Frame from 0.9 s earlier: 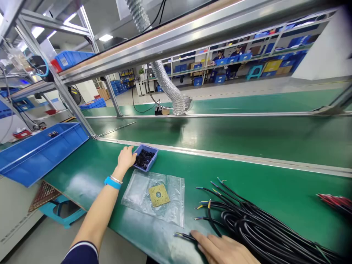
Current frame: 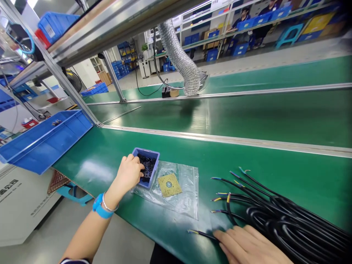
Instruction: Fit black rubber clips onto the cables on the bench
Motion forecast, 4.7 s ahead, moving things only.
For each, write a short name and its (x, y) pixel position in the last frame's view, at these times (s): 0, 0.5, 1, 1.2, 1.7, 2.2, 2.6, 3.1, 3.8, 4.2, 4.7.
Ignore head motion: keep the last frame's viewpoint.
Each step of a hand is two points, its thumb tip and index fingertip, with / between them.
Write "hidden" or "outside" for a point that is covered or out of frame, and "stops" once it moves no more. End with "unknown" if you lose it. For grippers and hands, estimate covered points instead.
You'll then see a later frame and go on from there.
bundle of black cables with green tie: (294, 231) (294, 231) (294, 231) (294, 231) (294, 231) (294, 231) (294, 231) (342, 260) outside outside outside
small blue parts bin: (145, 167) (144, 166) (138, 161) (138, 152) (150, 152) stops
black rubber clip: hidden hidden hidden hidden hidden hidden hidden (177, 186) (189, 200) (202, 215) (208, 231)
left hand: (143, 172)/(144, 173) (136, 162)/(138, 160) (127, 155)/(128, 154) (129, 148)/(127, 148) (156, 177)/(155, 177) (147, 155)/(151, 154) (147, 155)/(145, 148) (173, 184)/(174, 180) (185, 196)/(185, 203) (200, 213)/(196, 221) (216, 248)/(199, 215)

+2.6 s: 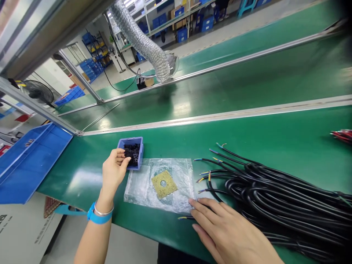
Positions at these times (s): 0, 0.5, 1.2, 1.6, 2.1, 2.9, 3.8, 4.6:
bundle of black cables with green tie: (286, 205) (299, 212) (319, 217) (327, 220) (333, 221) (320, 220) (323, 225) (292, 207)
black rubber clip: hidden (160, 181) (172, 192) (183, 206) (192, 219) (208, 239) (211, 251) hidden
left hand: (128, 157)/(125, 150) (156, 180)/(157, 175) (168, 189)/(169, 196) (180, 204)/(179, 213) (199, 234)/(183, 204) (226, 257)/(215, 235) outside/(214, 249) (132, 154)/(135, 152)
right hand: (198, 218)/(188, 212) (205, 218)/(195, 216) (217, 219)/(213, 219) (213, 221)/(209, 223) (216, 227)/(209, 227) (221, 239)/(217, 249) (225, 255)/outside (210, 203)/(212, 208)

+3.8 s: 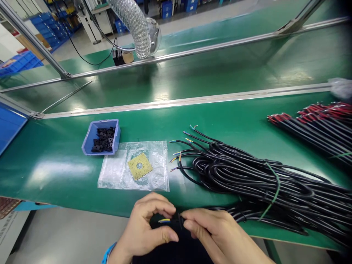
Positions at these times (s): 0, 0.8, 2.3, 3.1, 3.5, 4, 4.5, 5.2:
bundle of black cables with green tie: (256, 185) (237, 174) (268, 183) (270, 184) (270, 183) (264, 183) (263, 184) (261, 187)
black rubber clip: hidden hidden (159, 178) (167, 187) (180, 197) (187, 203) stops
left hand: (183, 244)/(180, 217) (106, 139)/(110, 138) (154, 176)/(149, 168) (164, 189)/(157, 180) (184, 208)/(173, 190) (195, 212)/(188, 203) (197, 210)/(188, 199) (182, 209)/(186, 203)
right hand: (188, 220)/(188, 237) (179, 180)/(181, 184) (199, 197)/(191, 193) (199, 196)/(192, 193) (199, 200)/(193, 197) (199, 203)/(193, 213) (196, 202)/(190, 205) (196, 205)/(191, 205)

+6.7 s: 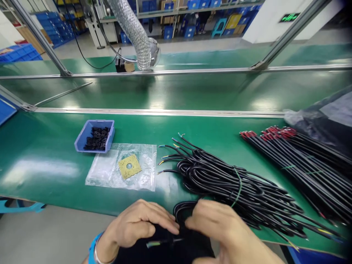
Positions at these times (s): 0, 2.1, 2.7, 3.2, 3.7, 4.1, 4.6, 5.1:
bundle of black cables with green tie: (228, 187) (218, 173) (224, 174) (232, 181) (231, 180) (233, 180) (231, 180) (225, 181)
black rubber clip: hidden hidden (137, 165) (152, 177) (150, 178) (155, 183) (161, 189) (168, 195)
left hand: (166, 231)/(186, 234) (94, 136)/(97, 135) (134, 168)/(137, 170) (148, 171)/(146, 180) (144, 177)/(146, 183) (154, 190)/(148, 187) (159, 193)/(158, 183) (178, 207)/(170, 193)
right hand: (183, 256)/(194, 236) (172, 196)/(165, 193) (177, 191)/(167, 188) (179, 190)/(173, 189) (179, 189)/(173, 191) (183, 191)/(175, 193) (179, 191)/(172, 194) (180, 194)/(175, 207)

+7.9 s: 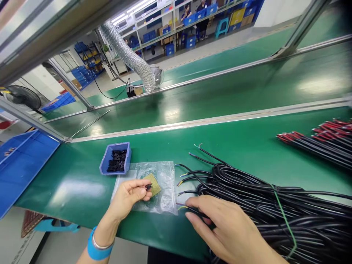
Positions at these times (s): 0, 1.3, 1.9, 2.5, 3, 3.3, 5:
bundle of black cables with green tie: (267, 209) (269, 205) (271, 206) (274, 206) (274, 208) (272, 208) (273, 218)
black rubber clip: (148, 187) (179, 203) (176, 200) (178, 201) (190, 208) (192, 212) hidden
left hand: (148, 186)/(151, 183) (177, 203)/(175, 205) (176, 200)/(170, 202) (180, 202)/(173, 200) (190, 214)/(184, 201) (199, 223)/(188, 208) (221, 263)/(216, 213)
right hand: (193, 211)/(187, 207) (201, 205)/(195, 207) (200, 208)/(197, 214) (201, 214)/(196, 216) (206, 213)/(200, 213) (207, 216)/(202, 222) (227, 260)/outside

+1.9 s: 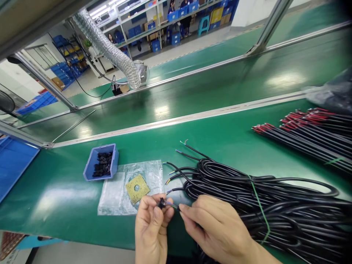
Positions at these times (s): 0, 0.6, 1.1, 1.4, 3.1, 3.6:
bundle of black cables with green tie: (247, 199) (250, 200) (250, 201) (249, 201) (250, 211) (242, 212)
black rubber clip: (162, 203) (164, 203) (176, 208) (179, 213) hidden hidden
left hand: (161, 204)/(156, 205) (166, 205)/(159, 202) (176, 216)/(170, 202) (185, 223)/(175, 208) outside/(200, 211) outside/(201, 214)
right hand: (184, 209)/(182, 215) (186, 215)/(181, 217) (190, 213)/(185, 214) (192, 215)/(188, 222) (211, 257)/outside (182, 194)/(172, 178)

